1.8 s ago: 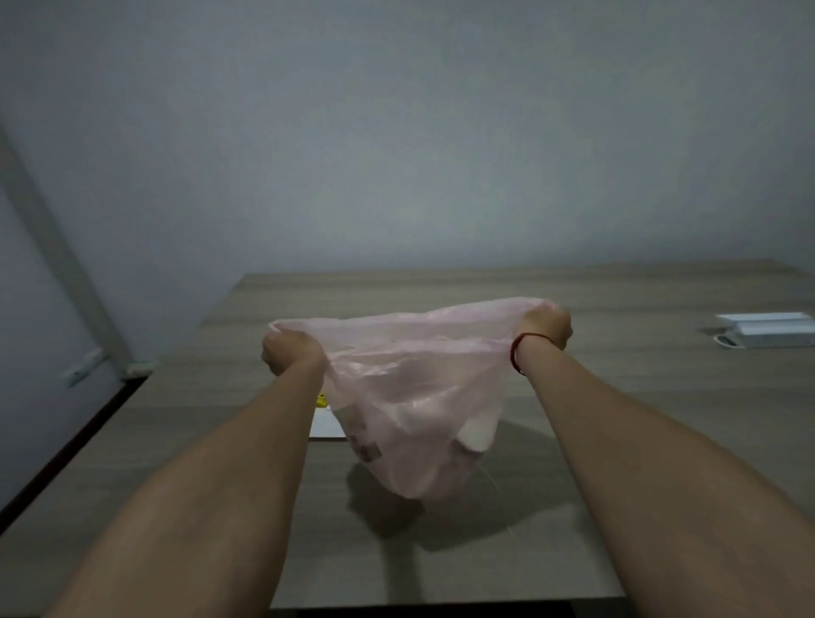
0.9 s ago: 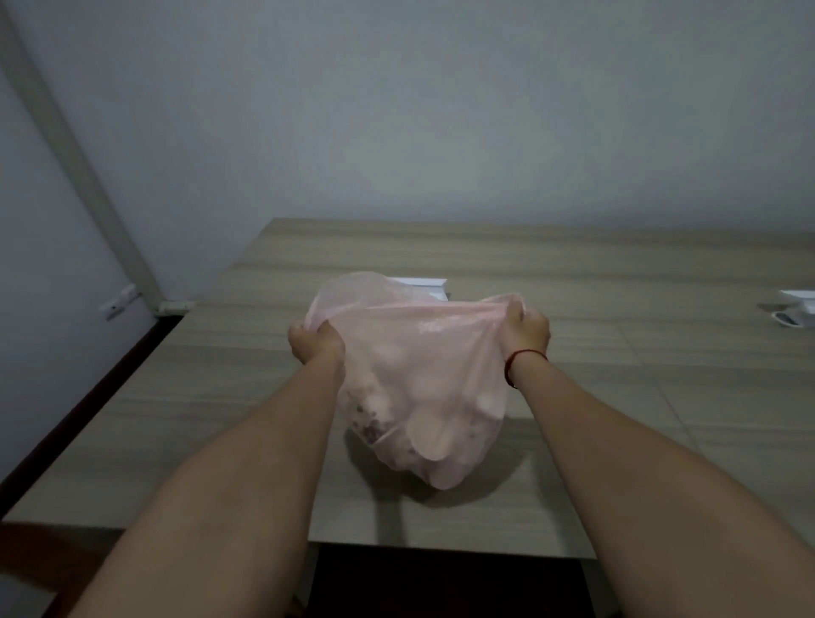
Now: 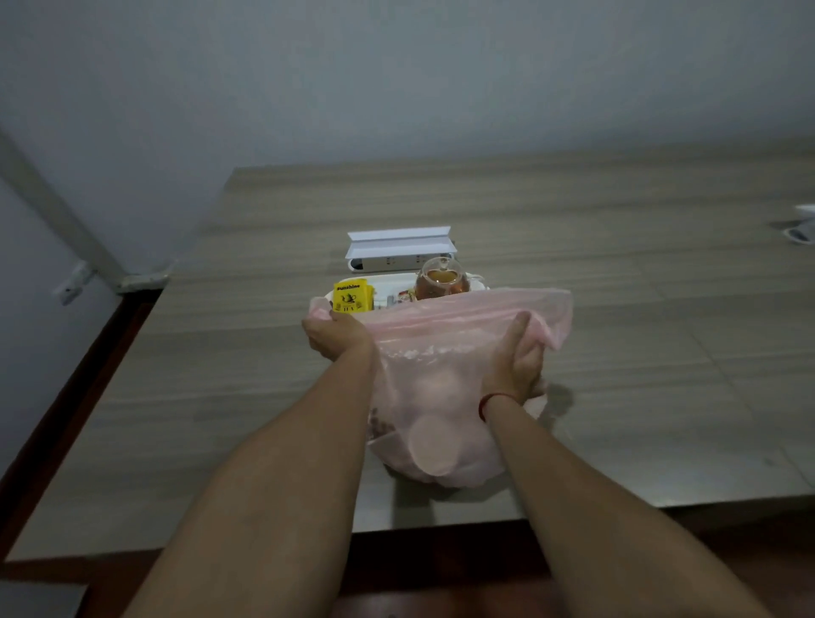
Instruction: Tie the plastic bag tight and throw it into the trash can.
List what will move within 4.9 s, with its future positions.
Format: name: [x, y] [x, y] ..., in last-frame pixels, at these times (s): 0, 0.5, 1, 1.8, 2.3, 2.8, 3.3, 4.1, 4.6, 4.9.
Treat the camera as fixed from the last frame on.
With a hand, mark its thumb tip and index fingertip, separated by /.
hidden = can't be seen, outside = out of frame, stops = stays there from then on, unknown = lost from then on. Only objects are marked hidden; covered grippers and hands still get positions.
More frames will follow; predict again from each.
pink plastic trash bag: [433, 386] [429, 388] [447, 395] [452, 405] [436, 412] [425, 410] [436, 414] [434, 412] [437, 417] [440, 416]
left hand: [328, 318]/[321, 319] [337, 296]/[313, 311] [387, 325]/[381, 330] [385, 346]/[380, 331] [383, 339]/[364, 317] [371, 302]/[383, 305] [422, 328]/[434, 335] [411, 311]/[432, 315] [439, 350]/[440, 354] [435, 333]/[425, 328]
right hand: [527, 313]/[535, 332] [508, 327]/[519, 323] [482, 319]/[495, 322] [446, 322]/[435, 312] [440, 333]/[429, 342] [446, 322]/[448, 331] [435, 321]/[437, 333] [445, 296]/[421, 334] [461, 291]/[428, 322] [447, 296]/[423, 331]

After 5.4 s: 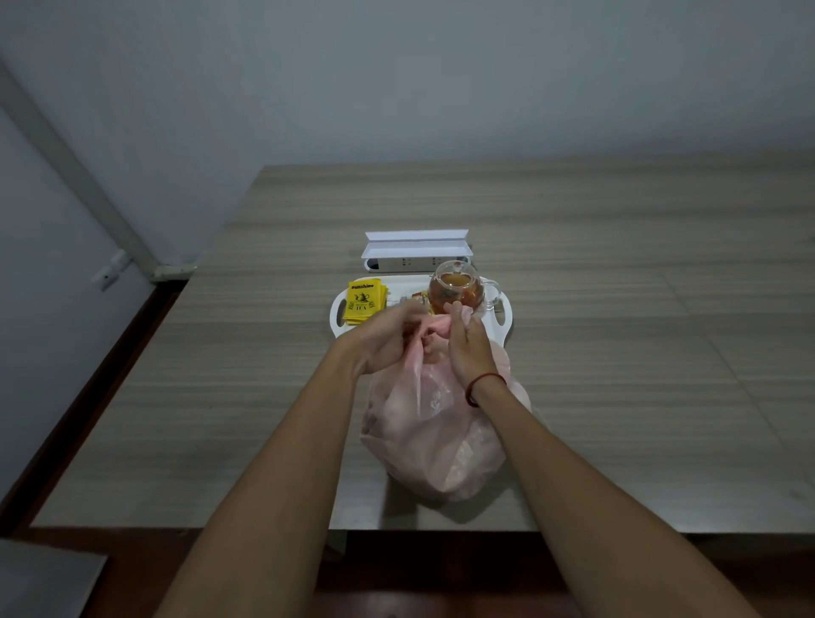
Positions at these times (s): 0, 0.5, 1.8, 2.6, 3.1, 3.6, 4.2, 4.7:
pink plastic trash bag: [433, 420] [434, 415] [429, 398] [426, 430] stops
left hand: [432, 319]/[443, 335] [419, 331]/[409, 333] [392, 334]/[394, 356] [412, 326]/[433, 346] [423, 344]/[426, 344] [420, 358]/[421, 356] [420, 370]/[424, 359] [409, 350]/[410, 354]
right hand: [453, 303]/[437, 322] [462, 308]/[452, 330] [434, 355]/[460, 375] [432, 336]/[418, 345] [431, 343]/[422, 357] [418, 341]/[408, 369] [432, 336]/[417, 354] [411, 352]/[411, 365]

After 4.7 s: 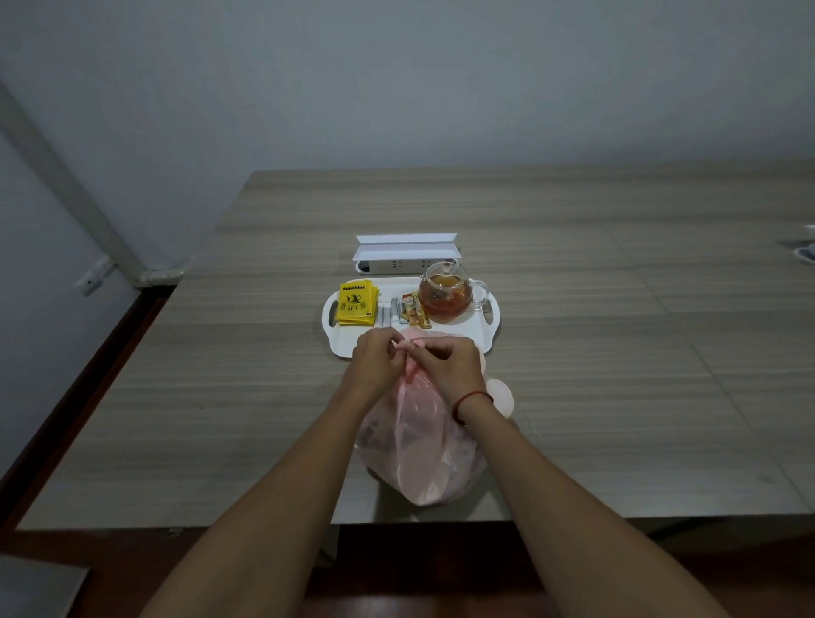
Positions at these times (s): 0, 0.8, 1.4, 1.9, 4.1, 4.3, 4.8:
pink plastic trash bag: [420, 424] [425, 407] [411, 419] [411, 405] hidden hidden outside
left hand: [401, 345]/[403, 349] [373, 364]/[372, 373] [368, 367]/[341, 387] [376, 341]/[357, 369] unknown
right hand: [404, 346]/[404, 359] [442, 357]/[446, 375] [467, 344]/[478, 381] [435, 331]/[446, 354] unknown

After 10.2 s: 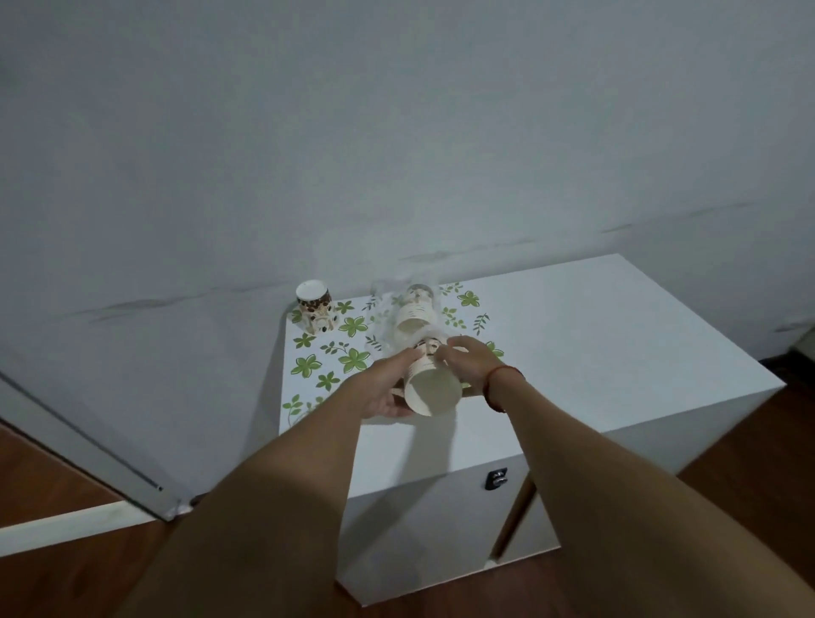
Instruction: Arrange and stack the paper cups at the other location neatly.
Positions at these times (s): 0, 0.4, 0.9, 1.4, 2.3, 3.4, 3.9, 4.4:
stack of patterned paper cups: [432, 377] [417, 406] [336, 311] [296, 248] [308, 290] stops
stack of patterned paper cups: [415, 311] [415, 311] [415, 311] [415, 311] [415, 311] [417, 311] [430, 327] [440, 342]
clear plastic cup sleeve: [413, 315] [413, 315] [413, 315] [413, 315] [413, 315] [431, 327] [436, 328] [439, 333]
left hand: [422, 352]/[424, 372] [404, 378]/[416, 401] [323, 263]/[337, 290] [283, 220]/[292, 235] [298, 297]/[307, 317] [398, 303]/[396, 330] [398, 323]/[399, 326] [413, 334]/[423, 346]
right hand: [434, 352]/[439, 345] [416, 418]/[431, 363] [328, 335]/[355, 271] [285, 273]/[306, 223] [338, 308]/[352, 283] [415, 329]/[426, 307] [446, 327]/[453, 318] [461, 337]/[474, 329]

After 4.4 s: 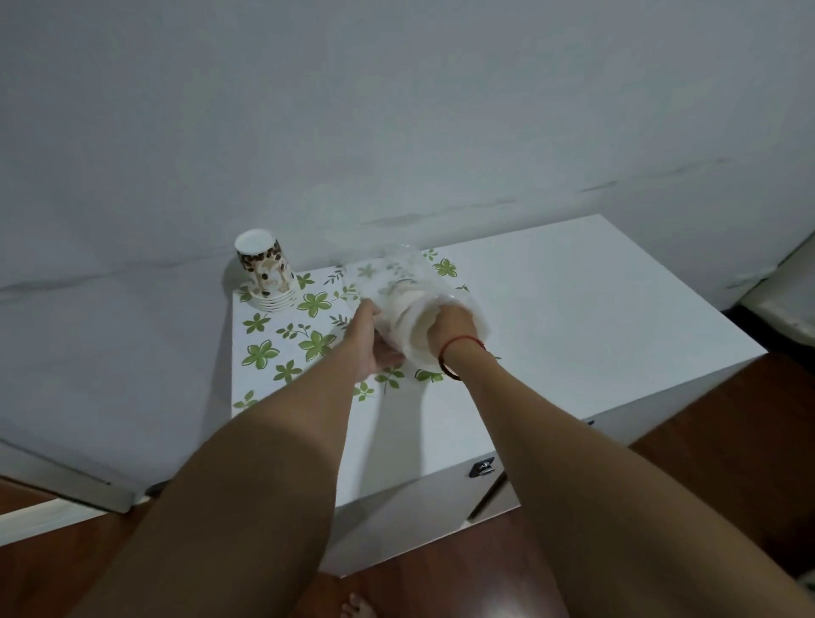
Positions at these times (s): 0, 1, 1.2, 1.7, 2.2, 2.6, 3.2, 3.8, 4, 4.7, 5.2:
stack of patterned paper cups: [418, 322] [415, 339] [413, 348] [408, 352] [406, 354] [343, 305] [245, 217] [264, 253] stops
clear plastic cup sleeve: [415, 310] [404, 294] [405, 287] [411, 284] [435, 284] [435, 284] [435, 284] [415, 318] [411, 333] [336, 357] [172, 380]
left hand: [386, 315]/[399, 328] [407, 299]/[396, 326] [409, 308]/[400, 309] [386, 325]/[382, 337] [379, 321]/[389, 337] [304, 250]/[330, 275] [220, 179]/[223, 181] [266, 269]/[265, 291] [347, 294]/[347, 334] [275, 372]/[251, 369] [135, 380]/[114, 384]
right hand: [444, 317]/[456, 307] [413, 313]/[416, 331] [403, 327]/[420, 337] [392, 336]/[407, 338] [392, 357]/[393, 328] [317, 328]/[351, 267] [220, 231]/[249, 182] [412, 277]/[417, 284] [407, 317]/[408, 328] [396, 360]/[395, 343] [189, 374]/[174, 372]

